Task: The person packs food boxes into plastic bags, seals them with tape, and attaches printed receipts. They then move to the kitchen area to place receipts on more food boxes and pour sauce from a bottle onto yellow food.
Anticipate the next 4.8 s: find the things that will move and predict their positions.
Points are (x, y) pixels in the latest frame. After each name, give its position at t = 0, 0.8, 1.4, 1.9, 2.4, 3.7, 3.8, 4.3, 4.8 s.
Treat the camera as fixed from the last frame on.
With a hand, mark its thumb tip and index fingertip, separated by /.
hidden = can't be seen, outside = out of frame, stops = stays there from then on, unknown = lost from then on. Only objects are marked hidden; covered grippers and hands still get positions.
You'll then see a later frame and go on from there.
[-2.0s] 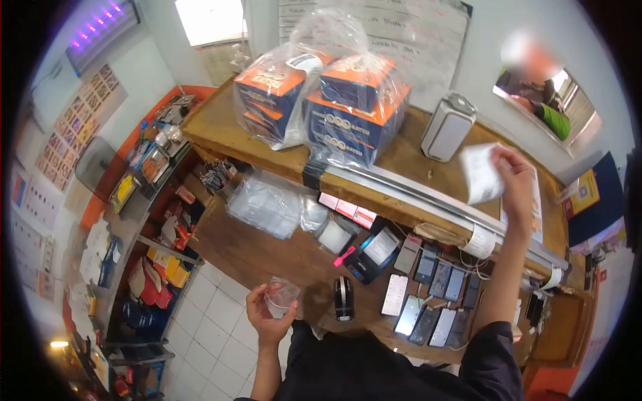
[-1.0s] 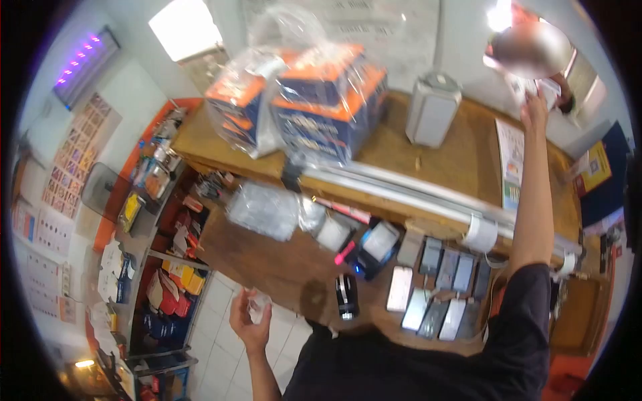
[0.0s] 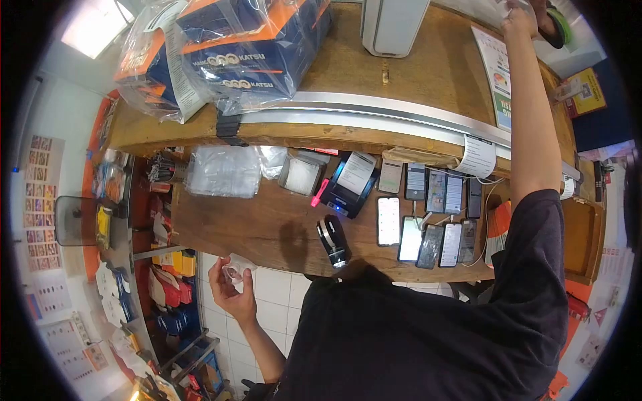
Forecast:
small clear plastic pouch: (237, 271) (242, 285) hidden hidden hidden hidden hidden hidden hidden
long receipt with QR code: (356, 172) (356, 172) (295, 224) (304, 244) (346, 232) (347, 178) (347, 179) (340, 152) hidden
white printed order slip: hidden hidden hidden hidden (289, 250) (315, 270) (315, 270) (299, 274) (188, 372)
left hand: (246, 271)/(219, 259) (252, 281)/(241, 269) (288, 224)/(288, 216) (301, 238)/(300, 232) (308, 228)/(306, 212) (336, 237)/(338, 242) (337, 233)/(339, 239) (301, 255)/(299, 228) (177, 367)/(173, 365)
right hand: outside (350, 196)/(369, 181) (286, 256)/(284, 249) (307, 247)/(311, 236) (341, 226)/(344, 219) (360, 143)/(362, 127) (362, 140)/(365, 126) (347, 186)/(343, 178) (178, 367)/(172, 360)

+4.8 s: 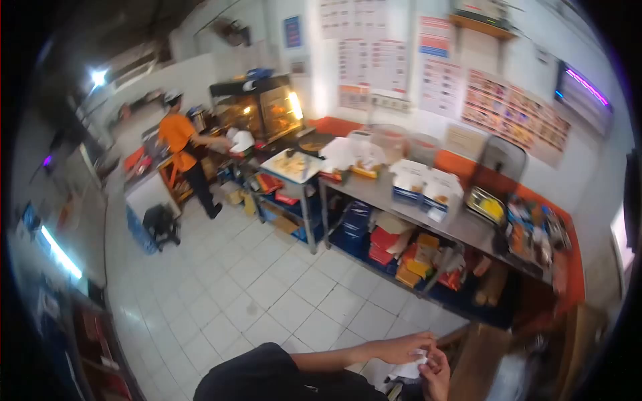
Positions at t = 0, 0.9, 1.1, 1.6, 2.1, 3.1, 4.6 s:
white printed order slip: (408, 369) (256, 151) (236, 110) (242, 86) hidden hidden hidden
left hand: (421, 358)/(428, 356) (249, 153)/(250, 146) (231, 112)/(231, 106) (239, 85)/(242, 82) (242, 87)/(244, 84) (329, 190)/(348, 183) (488, 202)/(491, 200)
right hand: (423, 363)/(429, 350) (298, 168)/(299, 167) (293, 151)/(294, 150) (282, 149)/(284, 150) (277, 152)/(280, 153) (333, 187)/(334, 190) (489, 203)/(492, 205)

